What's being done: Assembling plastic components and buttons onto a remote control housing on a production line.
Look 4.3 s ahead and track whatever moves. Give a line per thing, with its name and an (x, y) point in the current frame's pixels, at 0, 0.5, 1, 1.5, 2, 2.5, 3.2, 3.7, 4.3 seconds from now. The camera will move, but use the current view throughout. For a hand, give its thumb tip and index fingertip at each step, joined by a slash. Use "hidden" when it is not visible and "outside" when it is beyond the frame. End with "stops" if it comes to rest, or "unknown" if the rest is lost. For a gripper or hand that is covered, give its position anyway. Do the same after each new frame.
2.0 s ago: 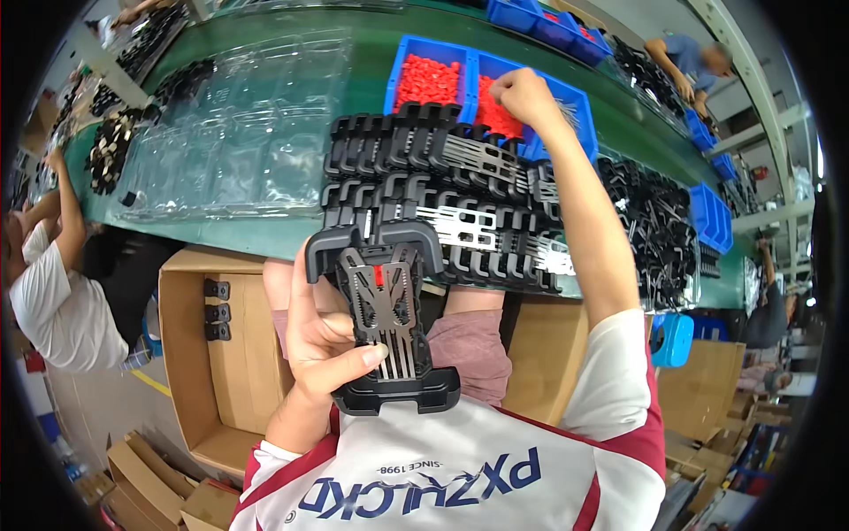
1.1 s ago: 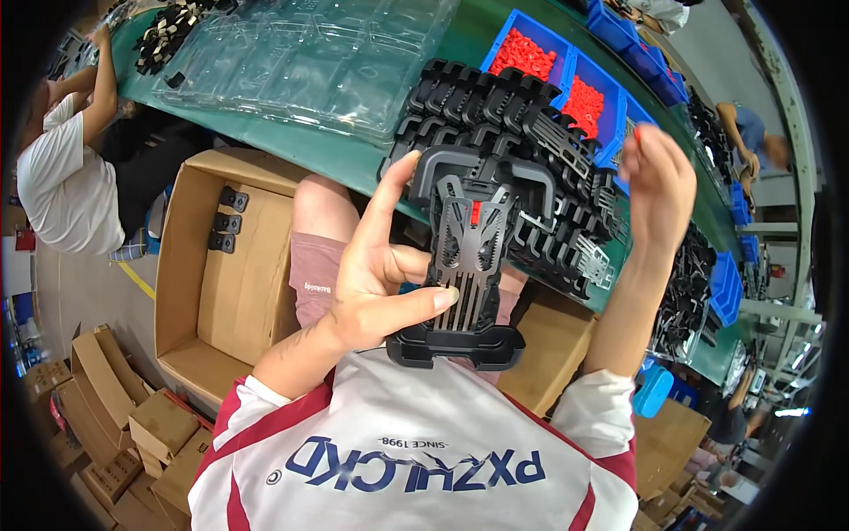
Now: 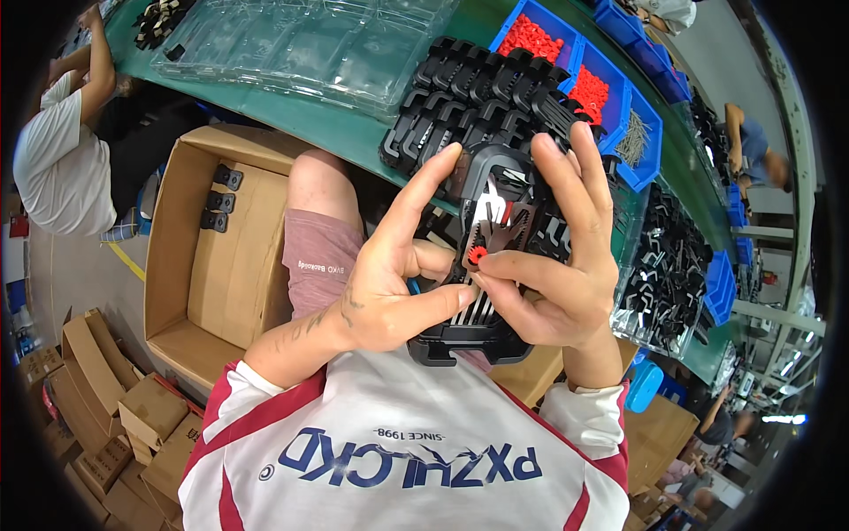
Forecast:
black phone holder assembly: (494, 252) (489, 256) (492, 258) (487, 258) (491, 257) (458, 246) (433, 276) (450, 251) (468, 272)
small red gear: (478, 255) (475, 256) (478, 259) (472, 258) (478, 267) (438, 245) (412, 279) (430, 250) (449, 271)
small red gear: hidden hidden hidden hidden hidden hidden hidden (633, 223) (486, 279)
left hand: (457, 290)/(432, 151) (457, 295)/(433, 155) (456, 298)/(443, 163) (453, 293)/(431, 162) (447, 298)/(457, 181) (421, 281)/(383, 133) (403, 310)/(352, 154) (420, 294)/(379, 146) (439, 302)/(403, 164)
right hand: (488, 269)/(483, 255) (493, 266)/(486, 249) (496, 263)/(493, 252) (483, 265)/(493, 249) (487, 277)/(499, 261) (601, 78)/(596, 66) (583, 94)/(582, 97) (624, 225)/(625, 216) (469, 297)/(491, 271)

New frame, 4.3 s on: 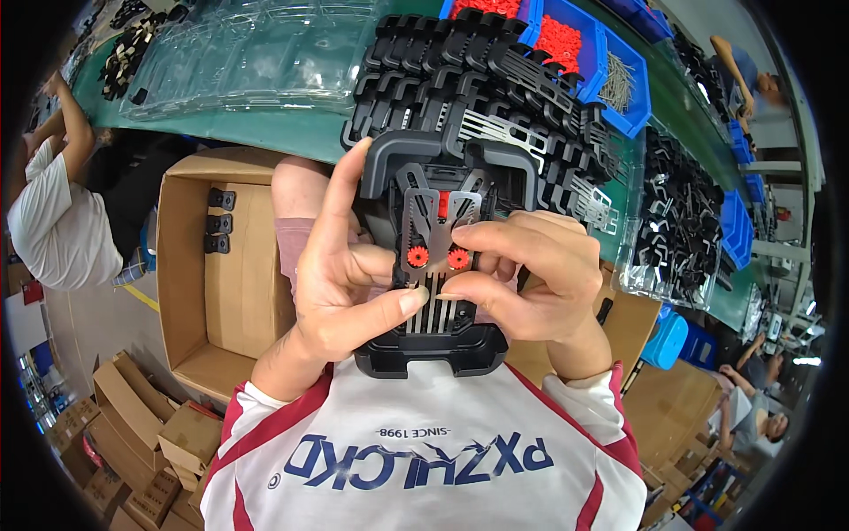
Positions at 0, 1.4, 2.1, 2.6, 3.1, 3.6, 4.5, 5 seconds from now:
black phone holder assembly: (438, 255) (470, 245) (423, 240) (421, 243) (418, 240) (422, 217) (448, 201) (445, 201)
small red gear: (418, 256) (451, 244) (405, 241) (403, 244) (400, 240) (403, 219) (432, 201) (429, 201)
small red gear: (459, 259) (488, 248) (442, 241) (439, 242) (436, 240) (440, 216) (463, 194) (460, 194)
left hand: (412, 291)/(353, 153) (444, 282)/(395, 147) (403, 279)/(335, 156) (405, 284)/(345, 164) (405, 277)/(337, 157) (403, 253)/(332, 144) (419, 240)/(364, 128) (422, 237)/(351, 132)
right hand: (446, 281)/(461, 249) (492, 248)/(507, 258) (632, 89)/(634, 88) (623, 91)/(621, 97) (628, 83)/(628, 90) (642, 117)/(632, 95) (458, 257)/(470, 229) (465, 264)/(467, 242)

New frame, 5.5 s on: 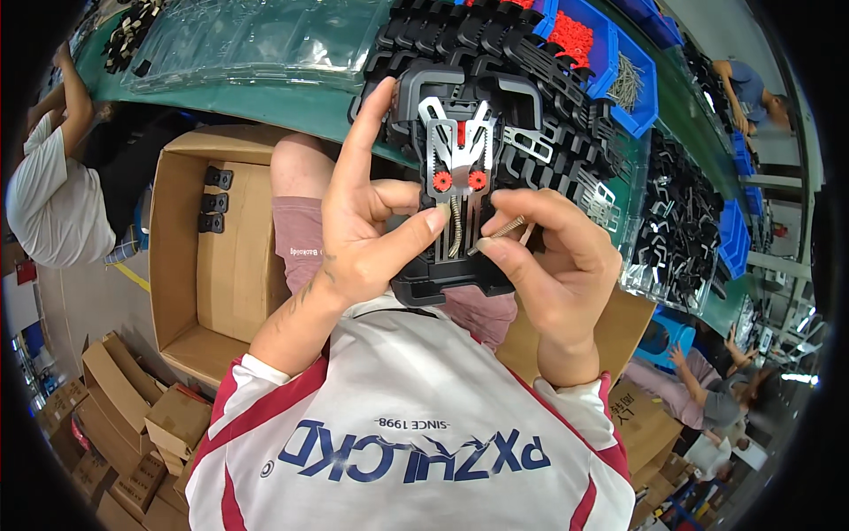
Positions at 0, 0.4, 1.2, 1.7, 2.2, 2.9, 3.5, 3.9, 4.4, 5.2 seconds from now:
black phone holder assembly: (459, 183) (455, 182) (435, 193) (497, 210) (549, 247) (545, 243) (542, 231) (494, 205) (475, 192) (442, 237)
small red gear: (442, 181) (438, 178) (422, 183) (494, 200) (551, 240) (543, 233) (535, 225) (481, 205) (462, 199) hidden
small red gear: (476, 179) (473, 176) (449, 188) (507, 206) (553, 246) (552, 239) (550, 226) (503, 198) (487, 179) hidden
thin metal spring: (455, 226) (454, 223) (432, 235) (483, 249) (535, 285) (534, 277) (539, 263) (501, 240) (498, 216) hidden
thin metal spring: (496, 235) (470, 230) (441, 236) (488, 251) (536, 286) (538, 278) (544, 262) (509, 236) (506, 210) hidden
black plastic cover: hidden hidden hidden hidden hidden (582, 337) (642, 331) (617, 253) (635, 284) (520, 269)
left hand: (427, 218)/(370, 98) (427, 210)/(359, 98) (418, 215)/(390, 102) (493, 233)/(497, 125) (540, 277)/(568, 171) (541, 260)/(540, 174) (528, 252)/(533, 188) (485, 231)/(483, 172) (467, 221)/(457, 192) (438, 253)/(436, 209)
right hand: (487, 246)/(489, 221) (475, 250)/(475, 215) (558, 324)/(564, 324) (519, 330)/(520, 337) (532, 318)/(529, 314) (579, 348)/(583, 343) (647, 350)/(652, 314) (593, 253)/(632, 250) (591, 258)/(639, 246) (453, 251)/(525, 192)

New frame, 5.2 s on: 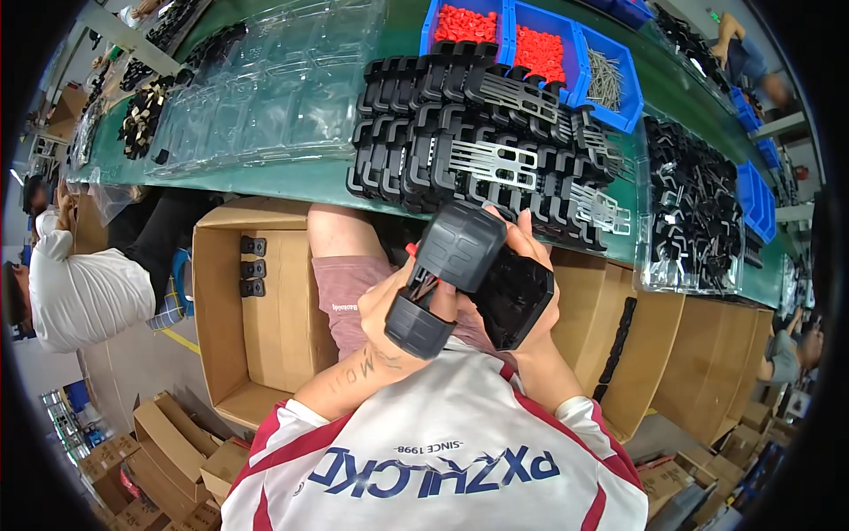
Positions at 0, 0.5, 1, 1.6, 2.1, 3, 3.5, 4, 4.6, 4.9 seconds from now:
black phone holder assembly: (444, 279) (476, 297) (436, 279) (455, 259) (494, 303) (345, 266) (333, 245) (671, 49) hidden hidden
black plastic cover: (512, 297) (473, 305) (439, 289) (457, 278) (495, 286) (379, 290) (365, 271) hidden hidden hidden
left hand: (444, 294)/(435, 255) (463, 309)/(459, 254) (431, 294)/(426, 256) (446, 271)/(444, 238) (500, 298)/(493, 268) (402, 263)/(348, 179) (385, 243)/(305, 167) (474, 337)/(496, 263) (321, 271)/(316, 255) (305, 294)/(304, 288)
right hand: (452, 291)/(501, 227) (463, 285)/(478, 232) (464, 287)/(478, 281) (467, 269)/(486, 273) (485, 306)/(506, 275) (418, 316)/(428, 198) (396, 369)/(440, 230) (677, 88)/(677, 82) (502, 25)/(488, 13) (513, 30)/(498, 21)

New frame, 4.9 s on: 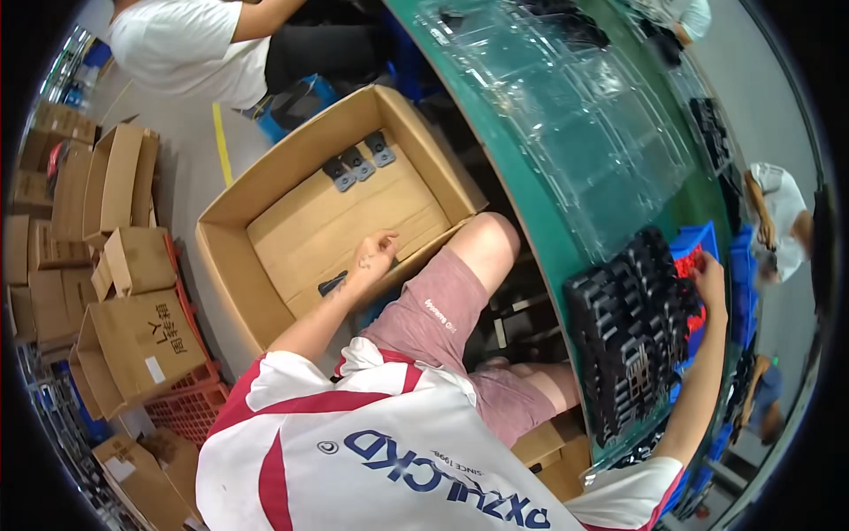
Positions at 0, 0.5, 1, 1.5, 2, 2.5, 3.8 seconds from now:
black plastic housing plate: hidden (344, 287) (353, 251) (515, 345) (567, 424) (579, 423) (572, 426)
red plastic button: hidden hidden (751, 337) (547, 353) (581, 426) (595, 414) (588, 421)
left hand: (393, 245)/(395, 238) (340, 275)/(338, 276) (352, 257)/(354, 256) (510, 343)/(529, 317) (551, 437)/(582, 417) (582, 420)/(595, 399) (581, 426)/(581, 411)
right hand: (696, 276)/(697, 260) (704, 266)/(705, 257) (749, 345)/(751, 326) (545, 367)/(556, 355) (581, 425)/(598, 420) (605, 481)/(614, 480) (597, 448)/(614, 433)

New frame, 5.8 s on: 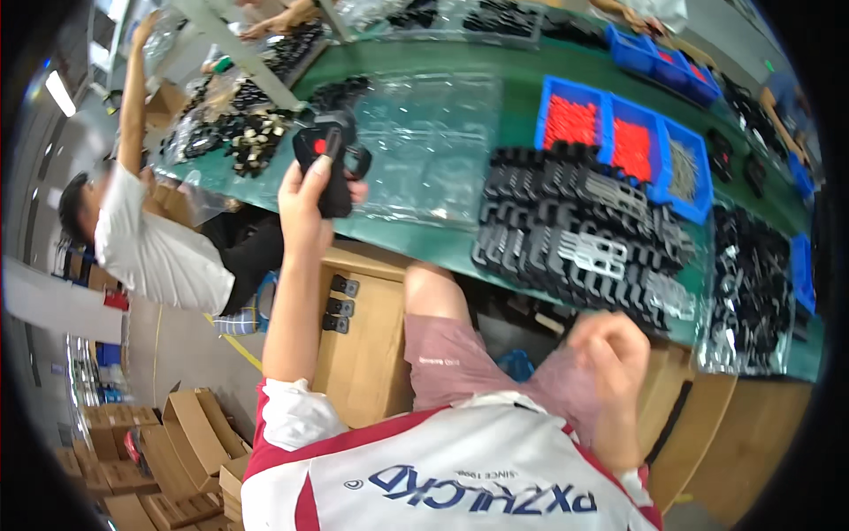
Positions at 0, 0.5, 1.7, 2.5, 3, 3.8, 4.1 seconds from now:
black plastic housing plate: (325, 170) (547, 318) (563, 369) (541, 384) (512, 340) (542, 309) (542, 305)
red plastic button: (320, 146) (561, 293) (587, 356) (563, 372) (518, 307) (542, 268) (549, 271)
black clamp arm with metal strip: (345, 135) (596, 292) (613, 369) (591, 385) (550, 286) (574, 239) (578, 243)
black clamp arm with metal strip: hidden (645, 301) (596, 329) (560, 348) (493, 284) (518, 237) (523, 240)
left hand: (323, 164)/(326, 159) (552, 321)/(561, 297) (560, 376)/(573, 353) (549, 367)/(545, 375) (511, 317)/(513, 334) (535, 278)/(539, 296) (517, 289)/(532, 294)
right hand: (589, 350)/(593, 335) (653, 314)/(669, 275) (604, 330)/(601, 308) (574, 349)/(564, 314) (560, 276)/(566, 248) (551, 387)/(560, 378) (554, 383)/(562, 376)

